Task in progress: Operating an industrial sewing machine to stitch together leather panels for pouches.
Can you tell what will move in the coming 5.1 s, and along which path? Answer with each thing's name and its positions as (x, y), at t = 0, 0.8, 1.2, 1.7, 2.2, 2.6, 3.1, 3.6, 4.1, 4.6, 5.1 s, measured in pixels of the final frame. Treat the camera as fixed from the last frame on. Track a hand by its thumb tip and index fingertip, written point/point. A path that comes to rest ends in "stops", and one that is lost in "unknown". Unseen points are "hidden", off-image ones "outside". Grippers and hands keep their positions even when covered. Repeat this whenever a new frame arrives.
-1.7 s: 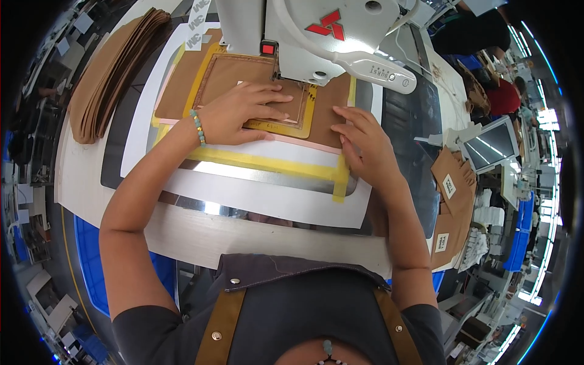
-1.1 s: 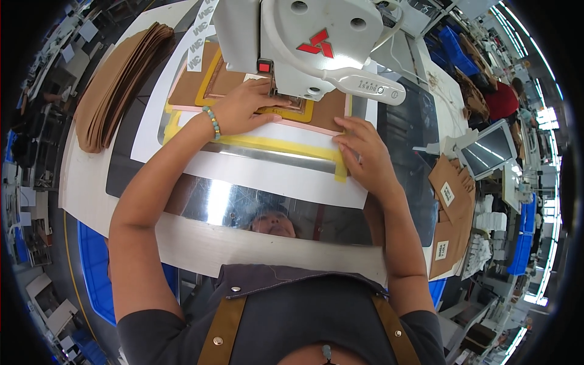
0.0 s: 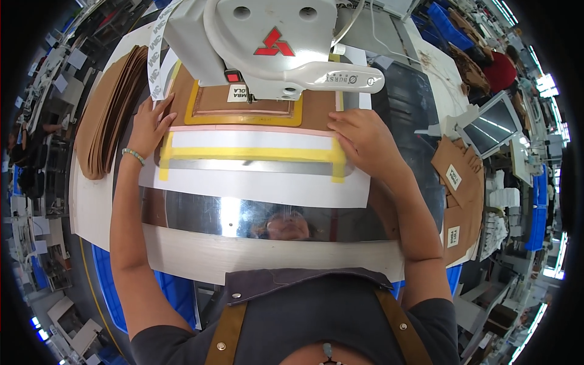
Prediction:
brown panel with labeled pocket: (248, 99) (337, 98) (320, 93) (79, 215) (133, 307) (135, 305) (136, 278) hidden hidden hidden hidden
left hand: (173, 114)/(172, 93) (248, 108)/(238, 93) (239, 93)/(236, 90) (52, 213)/(50, 209) (129, 321)/(126, 320) (155, 292)/(145, 291) (154, 280)/(149, 274) (261, 302)/(294, 282) outside (307, 191)/(313, 188) (301, 186)/(309, 184)
right hand: (342, 137)/(334, 125) (383, 111)/(380, 111) (385, 102)/(384, 98) (388, 101)/(385, 94) (382, 99)/(379, 93) (382, 100)/(379, 93) (383, 110)/(383, 103) (416, 186)/(418, 180) (415, 302)/(416, 302) (412, 282)/(412, 283) (387, 255)/(387, 260)

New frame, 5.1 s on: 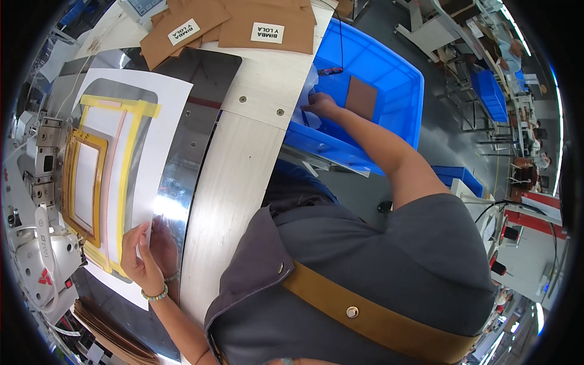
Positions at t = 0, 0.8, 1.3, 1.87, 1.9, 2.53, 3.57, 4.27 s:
translucent white strip: (310, 113) (313, 106) (315, 110) (312, 40) (288, 38) (80, 310) (100, 260) (99, 256)
left hand: (139, 235)/(142, 224) (147, 234)/(150, 223) (147, 233)/(151, 222) (164, 224)/(164, 208) (169, 221)/(168, 201) (171, 229)/(153, 204) (128, 213)/(111, 210) (132, 209)/(118, 210)
right hand: (301, 108)/(310, 108) (323, 96)/(319, 94) (311, 108)/(314, 109) (355, 47)/(354, 47) (350, 40)/(349, 41) (149, 201)/(128, 224) (135, 172)/(116, 175) (141, 139)/(123, 145)

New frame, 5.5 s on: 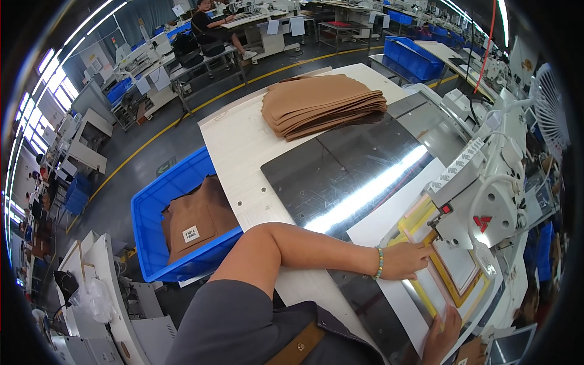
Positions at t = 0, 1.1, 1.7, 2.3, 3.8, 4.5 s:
translucent white strip: (433, 287) (433, 288) (432, 284) (432, 287) (428, 289) (421, 292)
left hand: (411, 282)/(418, 267) (413, 283)/(418, 280) (415, 279)/(413, 277) (416, 278)/(417, 276) (412, 284)/(428, 275) (415, 282)/(418, 279)
right hand: (439, 317)/(449, 306) (434, 316)/(440, 303) (432, 303)/(438, 295) (434, 310)/(443, 300) (441, 305)/(444, 304) (438, 310)/(439, 306)

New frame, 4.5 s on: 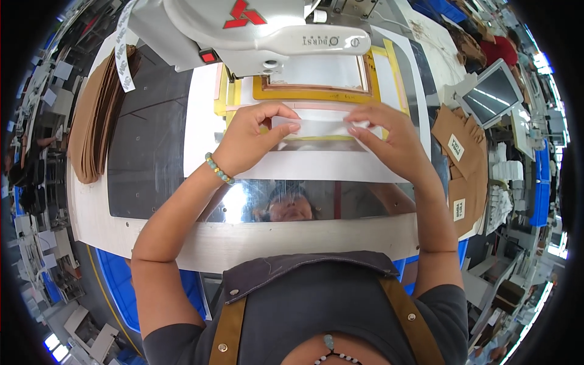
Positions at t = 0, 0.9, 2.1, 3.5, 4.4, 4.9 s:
left hand: (293, 134)/(295, 127) (259, 128)/(254, 92) (259, 123)/(250, 95) (162, 78)/(158, 68) (97, 98)/(99, 99) (103, 114)/(102, 103)
right hand: (352, 133)/(350, 125) (296, 77)/(293, 76) (362, 87)/(360, 87) (377, 68)/(368, 60) (376, 71)/(369, 69) (373, 73)/(364, 71)

